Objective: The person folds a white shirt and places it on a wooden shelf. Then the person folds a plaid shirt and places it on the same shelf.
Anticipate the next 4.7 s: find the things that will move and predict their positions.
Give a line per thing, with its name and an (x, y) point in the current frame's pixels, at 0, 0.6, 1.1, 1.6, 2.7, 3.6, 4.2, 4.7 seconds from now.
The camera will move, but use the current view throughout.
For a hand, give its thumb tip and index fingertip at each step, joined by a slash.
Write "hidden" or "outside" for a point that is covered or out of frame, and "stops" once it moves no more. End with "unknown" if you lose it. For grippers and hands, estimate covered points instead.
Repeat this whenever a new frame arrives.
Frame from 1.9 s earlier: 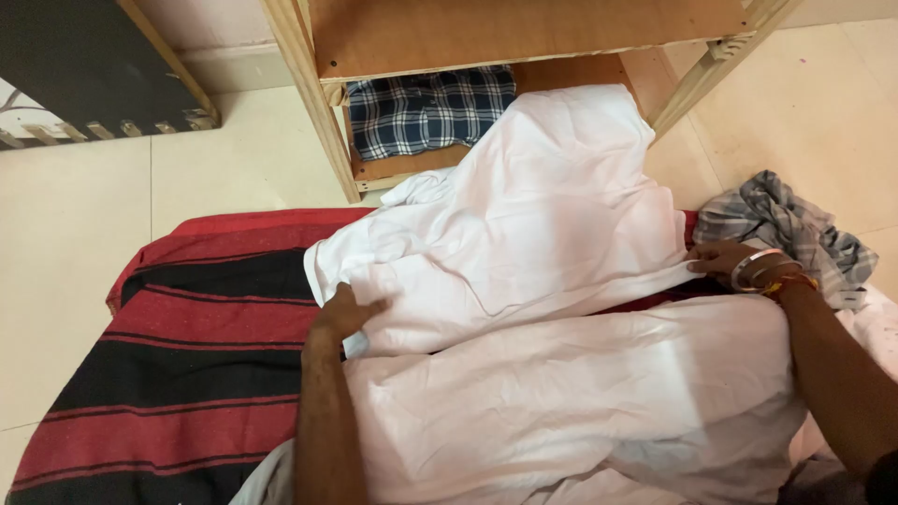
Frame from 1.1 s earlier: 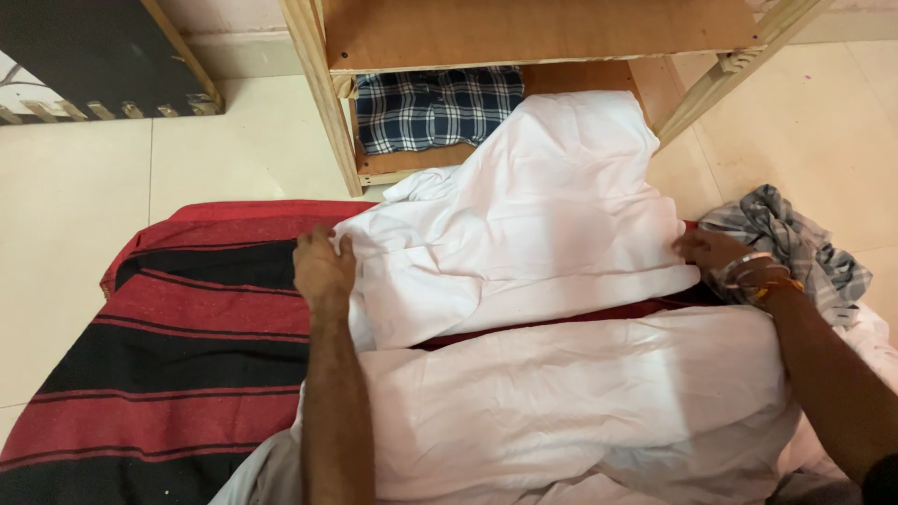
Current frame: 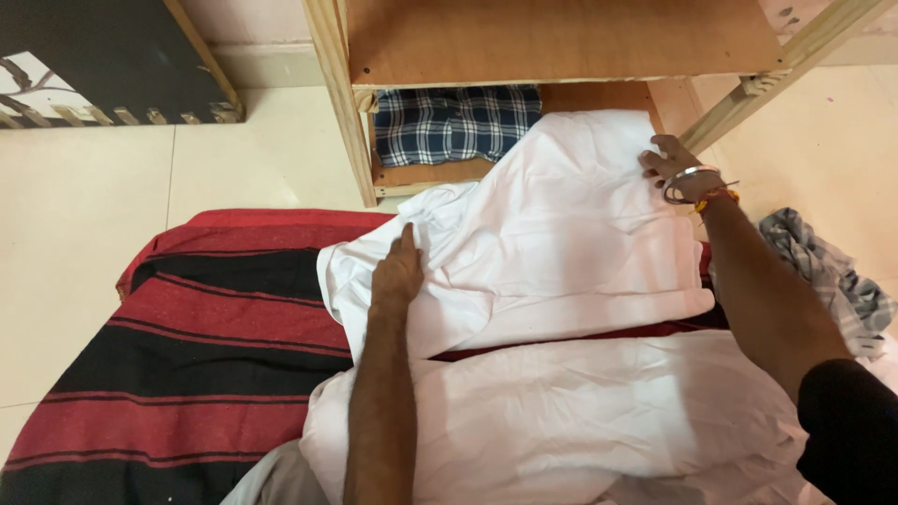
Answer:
white shirt: (533, 241) (526, 244) (523, 268) (522, 261) (525, 280) (531, 251) (521, 268) (519, 272)
left hand: (422, 252)/(408, 227) (441, 190)/(428, 191) (456, 238)/(457, 227) (408, 212)/(400, 209) (433, 268)/(420, 270) (410, 206)/(411, 182) (410, 223)/(367, 236) (381, 266)/(371, 257)
right hand: (646, 153)/(651, 144) (670, 160)/(681, 162) (670, 285)/(661, 263) (717, 207)/(713, 195) (678, 285)/(664, 275) (698, 187)/(689, 183) (668, 216)/(674, 229) (675, 218)/(690, 216)

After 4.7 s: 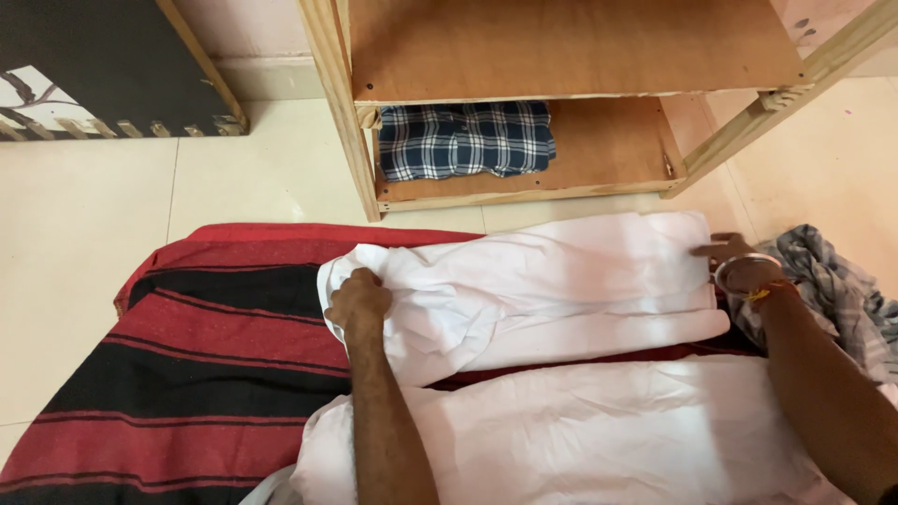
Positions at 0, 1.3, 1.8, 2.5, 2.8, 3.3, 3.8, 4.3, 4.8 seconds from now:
white shirt: (526, 295) (517, 276) (523, 274) (515, 285) (517, 282) stops
left hand: (383, 289)/(373, 279) (404, 248)/(419, 235) (396, 253)/(412, 272) (405, 255)/(393, 279) (389, 254)/(385, 245) (383, 254)/(362, 249) (399, 276)/(390, 261) (403, 273)/(387, 257) (443, 289)/(419, 291)
right hand: (689, 239)/(705, 237) (573, 237)/(550, 244) (490, 277)/(492, 275) (672, 224)/(676, 247) (694, 206)/(700, 205) (695, 215)/(706, 199) (694, 260)/(697, 260) (703, 258)/(710, 259) (638, 336)/(639, 325)

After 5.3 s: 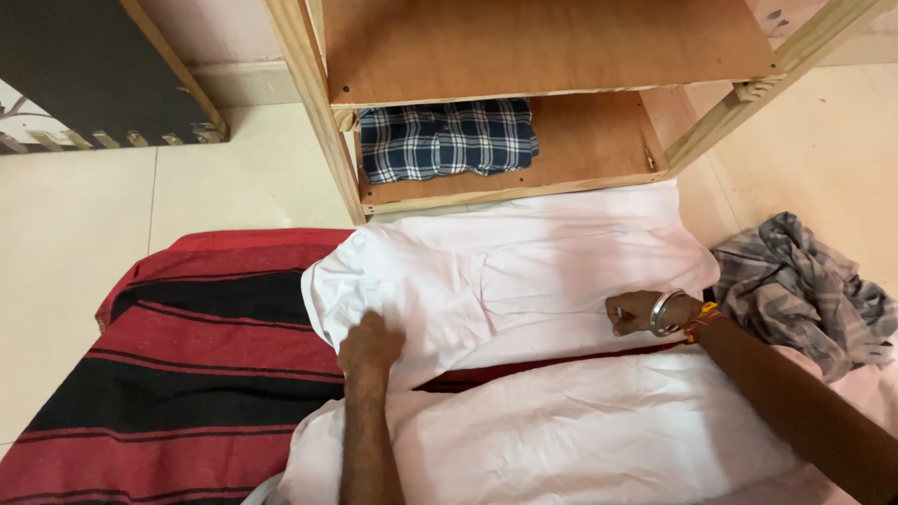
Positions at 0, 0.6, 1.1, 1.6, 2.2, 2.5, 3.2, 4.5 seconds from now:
left hand: (403, 326)/(372, 323) (403, 304)/(361, 301) (384, 313)/(353, 297) (382, 251)/(362, 274) (363, 238)/(351, 240) (435, 256)/(405, 227) (508, 300)/(486, 267) (661, 320)/(657, 309)
right hand: (616, 335)/(622, 324) (625, 263)/(625, 255) (680, 215)/(682, 221) (656, 224)/(682, 205) (665, 220)/(681, 214) (587, 241)/(598, 204) (676, 255)/(692, 243) (680, 264)/(698, 265)

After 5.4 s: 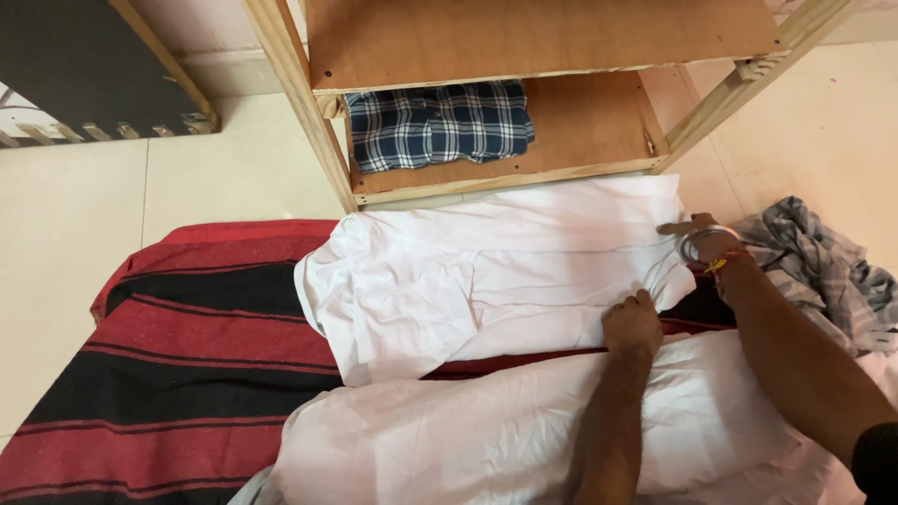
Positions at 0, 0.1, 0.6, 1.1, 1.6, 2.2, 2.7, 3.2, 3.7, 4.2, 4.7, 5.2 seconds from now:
white shirt: (498, 275) (498, 275) (498, 272) (440, 283) stops
left hand: (650, 316)/(642, 304) (650, 316)/(645, 301) (654, 298)/(659, 282) (530, 329)/(532, 313) (509, 331)/(477, 326) (504, 315)/(472, 308) (466, 295)/(447, 277) (453, 258)/(452, 254) (472, 248)/(467, 240) (472, 311)/(468, 279) (350, 305)/(294, 316) (365, 305)/(333, 318)
right hand: (674, 251)/(670, 223) (678, 252)/(670, 222) (680, 229)/(666, 202) (516, 236)/(516, 202) (553, 244)/(543, 228) (526, 330)/(504, 296) (527, 332)/(513, 270) (529, 331)/(515, 272) (529, 331)/(515, 272) (527, 329)/(513, 271) (512, 293)/(510, 271) (470, 310)/(464, 268)

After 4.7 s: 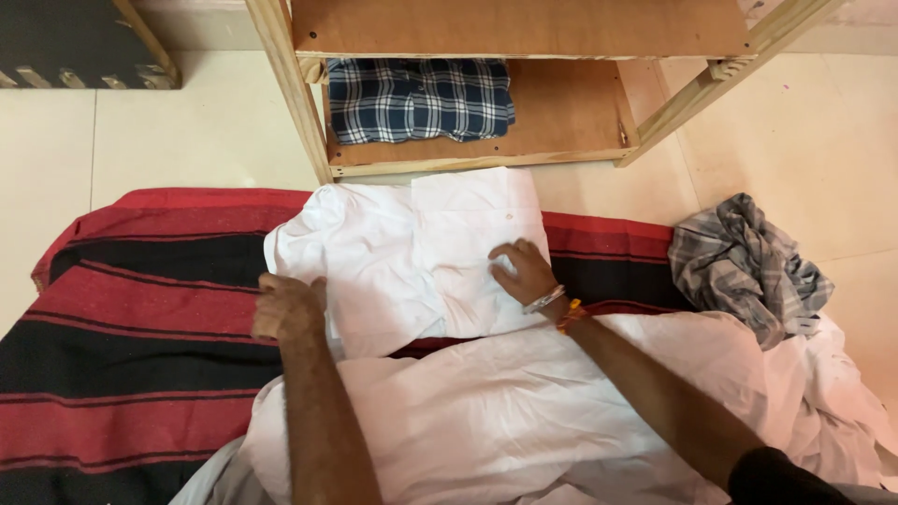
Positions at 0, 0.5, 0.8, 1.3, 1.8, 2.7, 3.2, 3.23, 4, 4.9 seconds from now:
white shirt: (410, 260) (416, 261) (421, 260) (440, 252) (486, 242) (493, 260) (504, 240) (508, 242) (495, 259) (498, 258)
left hand: (328, 279)/(269, 288) (342, 280)/(307, 292) (337, 263)/(330, 246) (399, 247)/(377, 203) (547, 272)/(544, 220) (454, 238)/(429, 229) (494, 291)/(452, 275) (499, 296)/(458, 280) (406, 248)/(384, 254) (418, 241)/(409, 244)
right hand: (490, 272)/(489, 251) (449, 288)/(444, 246) (448, 291)/(444, 248) (469, 228)/(453, 216) (551, 218)/(522, 228) (522, 268)/(538, 256) (541, 212)/(534, 183) (539, 208)/(532, 180) (583, 235)/(584, 235) (592, 221)/(579, 226)

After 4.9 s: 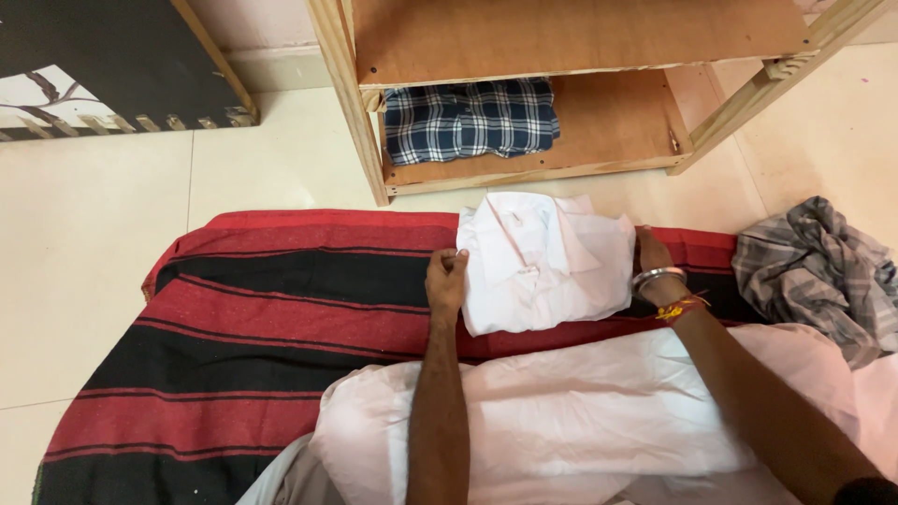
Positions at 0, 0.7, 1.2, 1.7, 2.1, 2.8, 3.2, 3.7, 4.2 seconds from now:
left hand: (466, 249)/(457, 253) (476, 244)/(468, 247) (474, 251)/(466, 246) (469, 255)/(452, 265) (467, 241)/(447, 254) (524, 247)/(521, 252) (535, 288)/(525, 256) (540, 278)/(522, 248) (513, 294)/(477, 251)
right hand: (641, 227)/(627, 233) (628, 227)/(619, 225) (592, 215)/(598, 196) (564, 196)/(565, 185) (605, 204)/(604, 192) (573, 265)/(574, 235) (545, 291)/(547, 246) (544, 299)/(553, 248) (542, 298)/(542, 253)

